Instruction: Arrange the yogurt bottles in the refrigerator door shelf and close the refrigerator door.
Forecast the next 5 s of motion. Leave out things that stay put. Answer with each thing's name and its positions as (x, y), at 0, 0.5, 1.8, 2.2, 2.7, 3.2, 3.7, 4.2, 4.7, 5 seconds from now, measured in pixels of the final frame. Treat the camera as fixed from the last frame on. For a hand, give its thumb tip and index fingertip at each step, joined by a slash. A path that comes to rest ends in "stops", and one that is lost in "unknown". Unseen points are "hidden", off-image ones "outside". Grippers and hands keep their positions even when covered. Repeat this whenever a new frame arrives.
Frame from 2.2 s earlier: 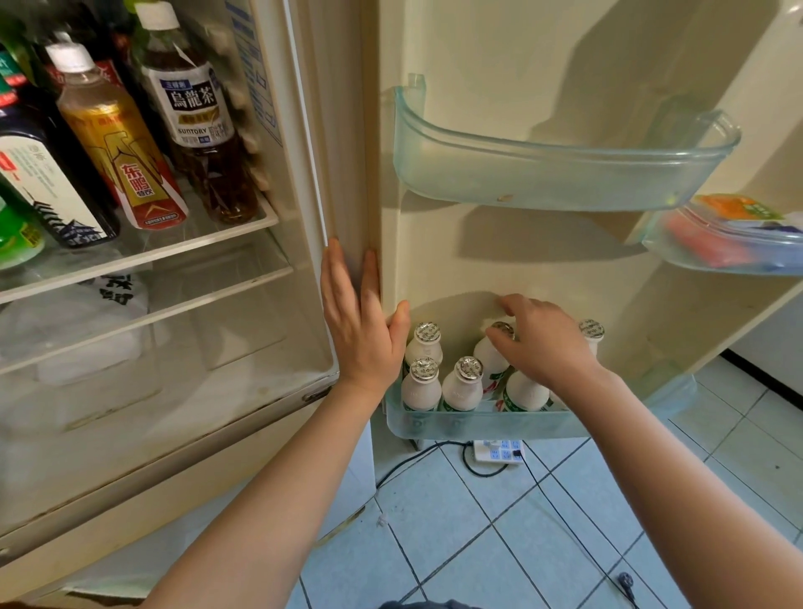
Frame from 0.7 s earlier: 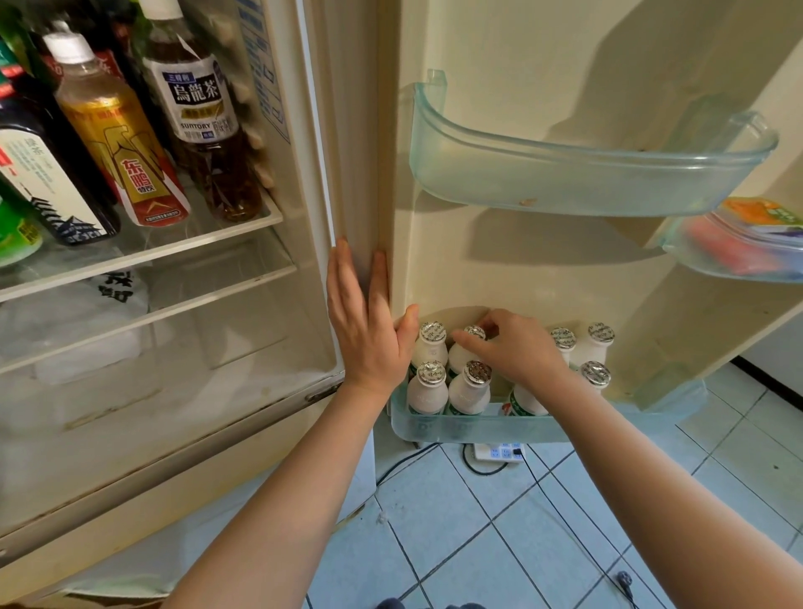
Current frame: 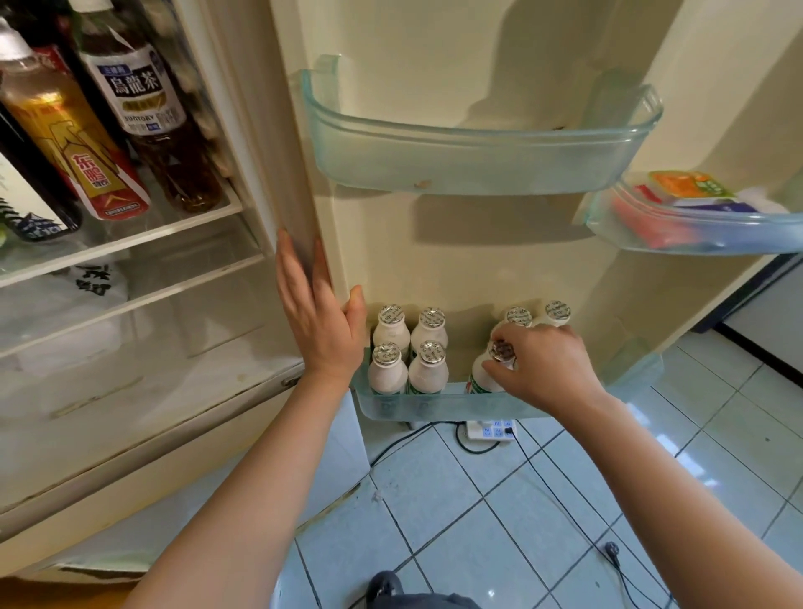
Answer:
white yogurt bottle with foil cap: (491, 373) (473, 372) stops
white yogurt bottle with foil cap: (512, 326) (512, 326) (511, 342) (505, 340) (479, 329) (465, 328) stops
white yogurt bottle with foil cap: (535, 376) (535, 376) (535, 376) (535, 376) (535, 376) (535, 376) (535, 376) (535, 369) (524, 370) (515, 371)
right hand: (484, 351)/(490, 329) (465, 354)/(459, 328) (507, 300)/(505, 289) (508, 319)/(505, 297) (466, 317)/(483, 297) (451, 316)/(469, 302) (465, 310)/(478, 295) (530, 342)/(537, 325) (510, 338)/(527, 337) (512, 349)/(525, 347)

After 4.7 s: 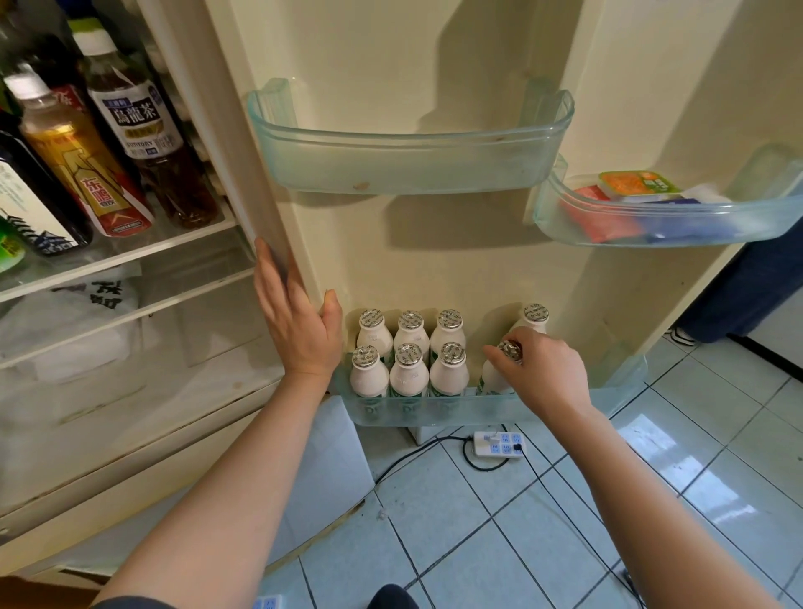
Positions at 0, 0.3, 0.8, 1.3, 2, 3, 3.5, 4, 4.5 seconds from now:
white yogurt bottle with foil cap: (498, 372) (491, 372) (492, 373) (486, 372) (488, 373) (488, 373) (486, 374) (464, 386) (464, 386)
white yogurt bottle with foil cap: (531, 324) (531, 324) (531, 324) (531, 324) (523, 342) (483, 334) (473, 335) stops
left hand: (326, 288)/(296, 252) (326, 288)/(296, 250) (325, 287)/(294, 249) (324, 288)/(293, 246) (324, 286)/(294, 247) (325, 283)/(294, 246) (325, 285)/(292, 247) (325, 288)/(298, 253) (331, 297)/(299, 274)
right hand: (486, 341)/(505, 340) (488, 351)/(503, 350) (484, 354)/(498, 352) (471, 350)/(505, 364) (524, 313)/(543, 316) (473, 325)/(510, 322) (477, 358)/(507, 361) (489, 314)/(493, 327) (490, 319)/(505, 318)

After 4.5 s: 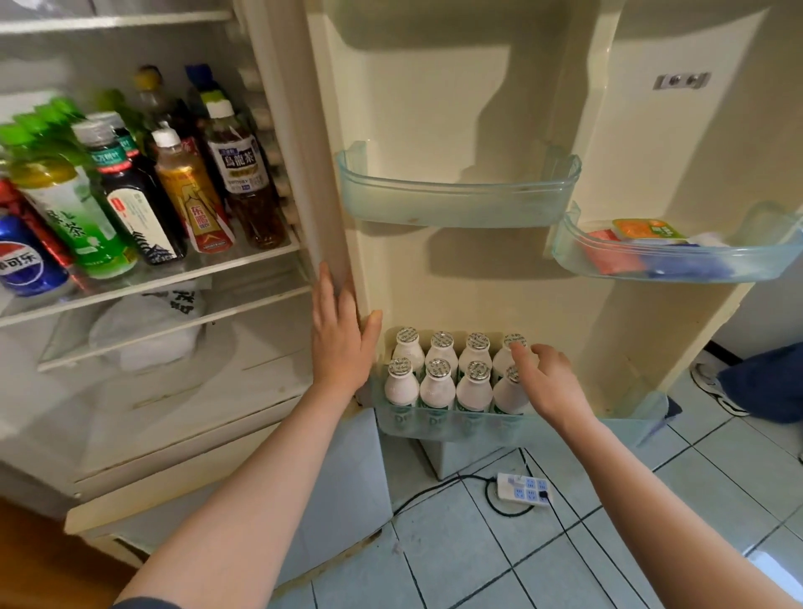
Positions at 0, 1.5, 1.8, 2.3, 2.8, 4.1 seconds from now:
refrigerator door: (546, 201) (546, 201) (625, 268) (597, 331) (393, 578) (23, 198)
left hand: (376, 311)/(350, 290) (197, 483)/(221, 440) (183, 556)/(208, 500) outside outside outside
right hand: (514, 341)/(528, 344) (494, 425)/(538, 327) (711, 604)/outside unknown

